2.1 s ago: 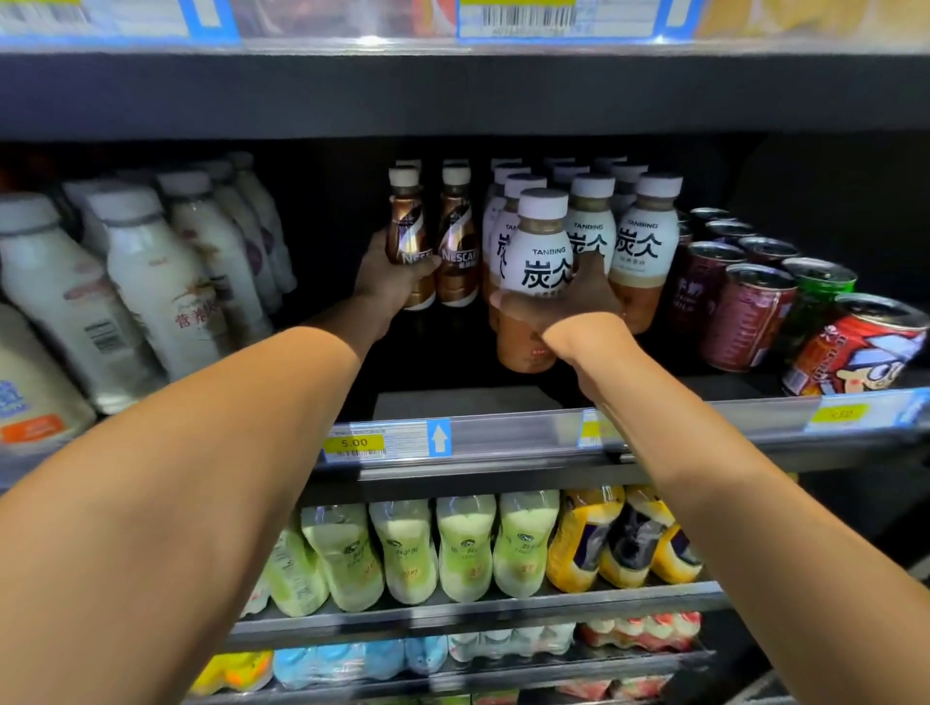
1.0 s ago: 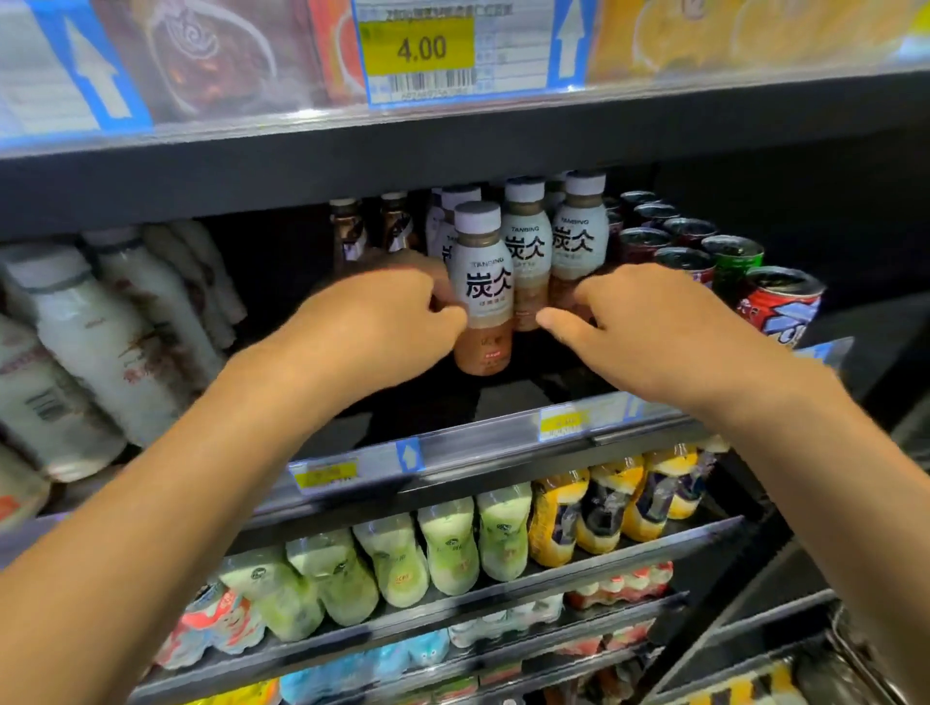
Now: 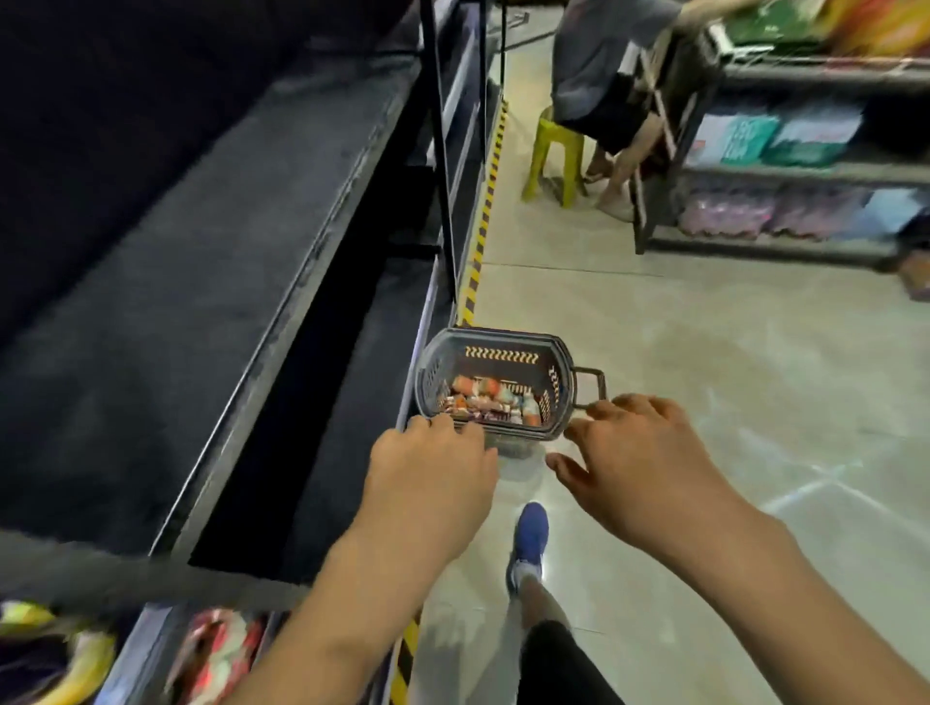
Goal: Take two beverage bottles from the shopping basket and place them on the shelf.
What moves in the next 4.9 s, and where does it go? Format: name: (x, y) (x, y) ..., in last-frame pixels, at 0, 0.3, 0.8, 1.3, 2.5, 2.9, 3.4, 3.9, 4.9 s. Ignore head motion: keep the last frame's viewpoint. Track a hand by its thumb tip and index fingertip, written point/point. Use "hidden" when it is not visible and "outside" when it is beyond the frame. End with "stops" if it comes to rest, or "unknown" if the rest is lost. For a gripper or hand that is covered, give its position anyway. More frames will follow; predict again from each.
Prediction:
brown Nescafe coffee bottle: hidden (486, 397) (486, 397) (492, 393) (498, 319) (489, 190) (387, 111) outside hidden
white-label Tanbing coffee bottle: hidden (517, 413) (517, 413) (514, 412) (533, 325) (537, 190) (468, 86) (119, 86) hidden
left hand: (485, 453)/(467, 453) (502, 319)/(493, 316) (495, 327)/(489, 332) (492, 397)/(491, 389) (510, 315)/(504, 321) (506, 177)/(495, 187) (407, 75)/(388, 100) outside unknown
right hand: (543, 451)/(563, 436) (547, 294)/(557, 301) (529, 344)/(530, 341) (510, 421)/(516, 421) (522, 307)/(534, 321) (518, 170)/(535, 185) (437, 60)/(446, 77) outside unknown

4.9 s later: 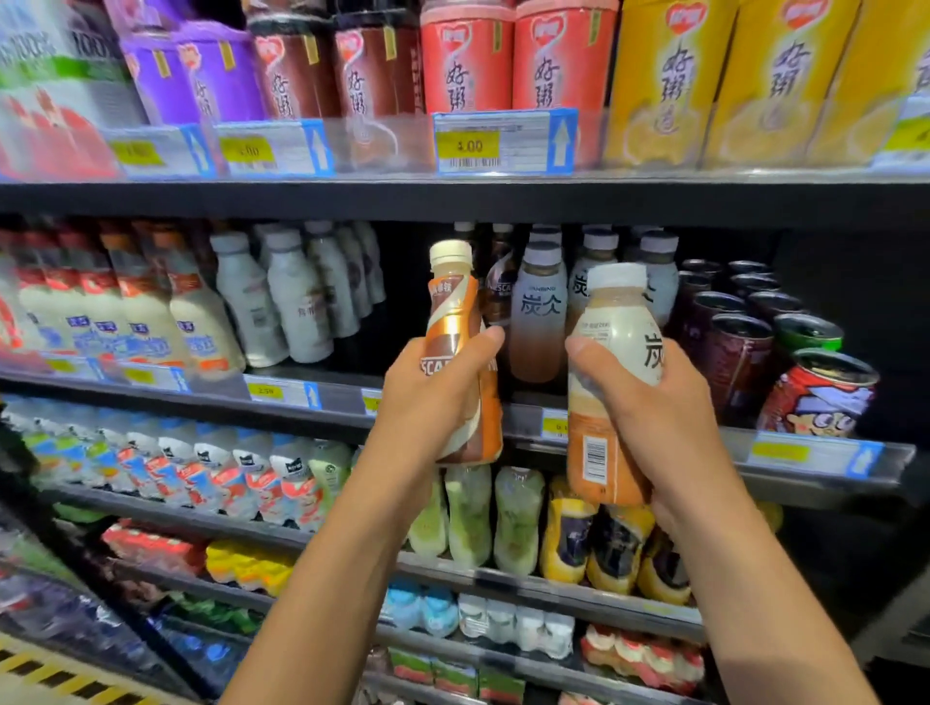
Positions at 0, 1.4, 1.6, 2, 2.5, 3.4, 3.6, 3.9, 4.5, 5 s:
brown Nescafe coffee bottle: (459, 353) (491, 285) stops
white-label Tanbing coffee bottle: (613, 384) (596, 315) stops
left hand: (510, 332)/(484, 343) (516, 306)/(494, 280) (518, 303)/(494, 280) (515, 303)/(489, 280) (487, 309)/(486, 316) outside outside outside outside outside
right hand: (573, 336)/(597, 333) (562, 340)/(582, 317) (553, 343)/(598, 314) (558, 344)/(604, 311) (583, 335)/(615, 347) outside outside unknown

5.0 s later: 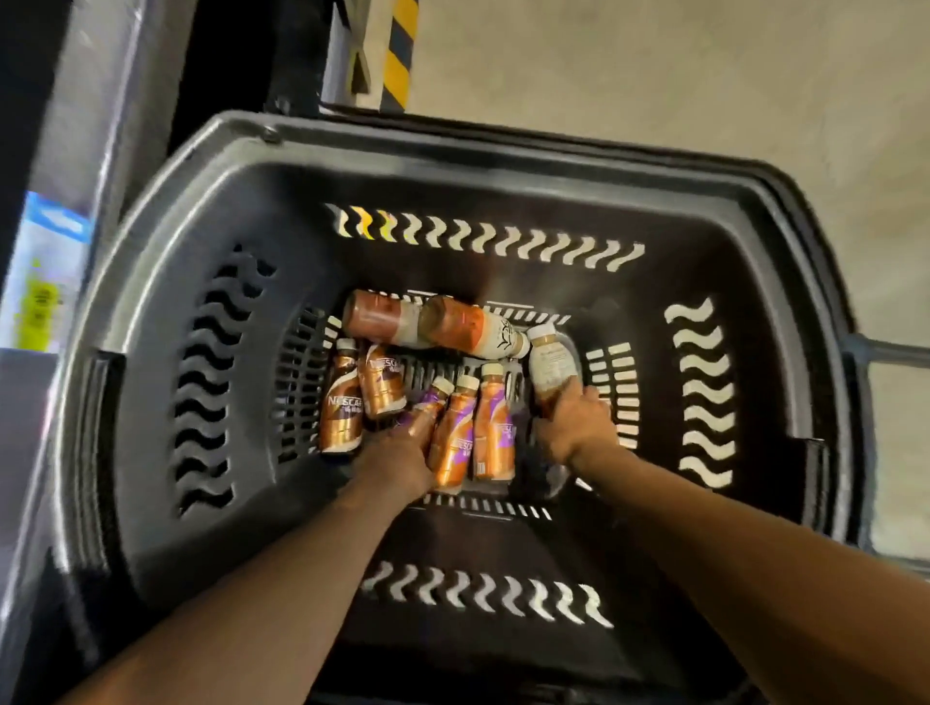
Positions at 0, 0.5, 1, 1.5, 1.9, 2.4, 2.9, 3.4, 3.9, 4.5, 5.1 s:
purple and orange Nescafe bottle: (420, 420) (425, 427) (526, 377) hidden hidden hidden hidden hidden hidden hidden hidden
white-label Tanbing coffee bottle: (554, 376) (553, 387) (717, 394) hidden hidden hidden hidden hidden hidden hidden hidden
left hand: (430, 474)/(411, 445) (455, 434)/(424, 423) (622, 395)/(537, 366) unknown
right hand: (533, 422)/(568, 384) (525, 396)/(566, 384) (664, 393)/(746, 360) unknown

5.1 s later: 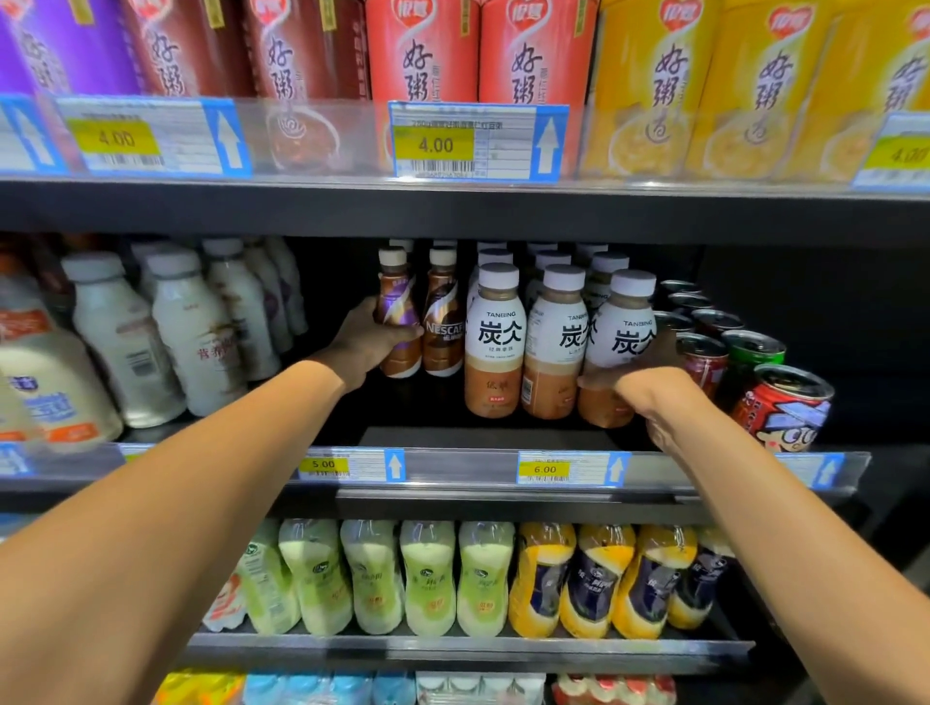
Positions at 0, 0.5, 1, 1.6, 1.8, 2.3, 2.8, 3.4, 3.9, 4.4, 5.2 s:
left hand: (427, 332)/(402, 306) (426, 329)/(401, 307) (428, 333)/(391, 316) (499, 350)/(478, 358) (652, 407)/(623, 422) outside outside outside outside outside outside
right hand: (572, 381)/(602, 361) (568, 385)/(600, 358) (569, 374)/(609, 350) (616, 334)/(617, 338) (708, 427)/(700, 471) outside outside outside outside outside outside

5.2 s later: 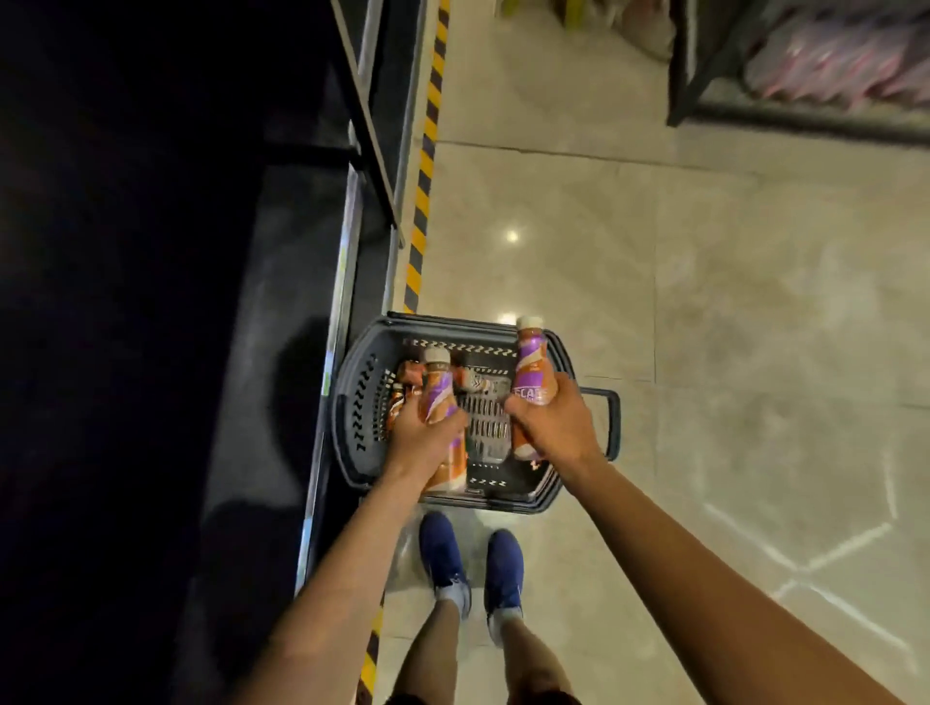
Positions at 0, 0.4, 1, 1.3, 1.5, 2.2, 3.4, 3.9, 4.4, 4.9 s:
purple and orange Nescafe bottle: (443, 419) (282, 565) hidden hidden hidden hidden hidden hidden hidden hidden
purple and orange Nescafe bottle: (532, 388) (543, 525) hidden hidden hidden hidden hidden hidden hidden hidden
left hand: (464, 425)/(456, 412) (365, 509)/(314, 489) unknown
right hand: (505, 402)/(530, 386) (443, 553)/(517, 460) unknown

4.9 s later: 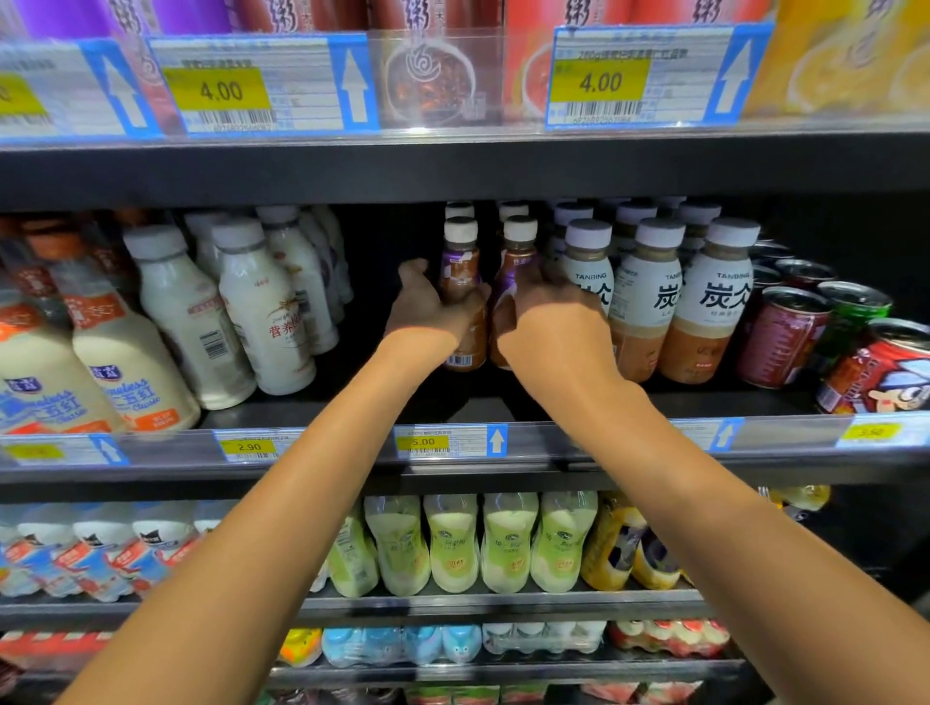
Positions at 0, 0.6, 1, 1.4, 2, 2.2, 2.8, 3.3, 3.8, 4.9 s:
purple and orange Nescafe bottle: (462, 295) (524, 305) hidden hidden hidden hidden hidden hidden hidden hidden
purple and orange Nescafe bottle: (514, 286) (579, 306) hidden hidden hidden hidden hidden hidden hidden hidden
left hand: (481, 287)/(429, 264) outside/(872, 498) outside outside outside outside outside outside outside outside
right hand: (515, 308)/(521, 288) outside outside outside outside outside outside outside outside outside

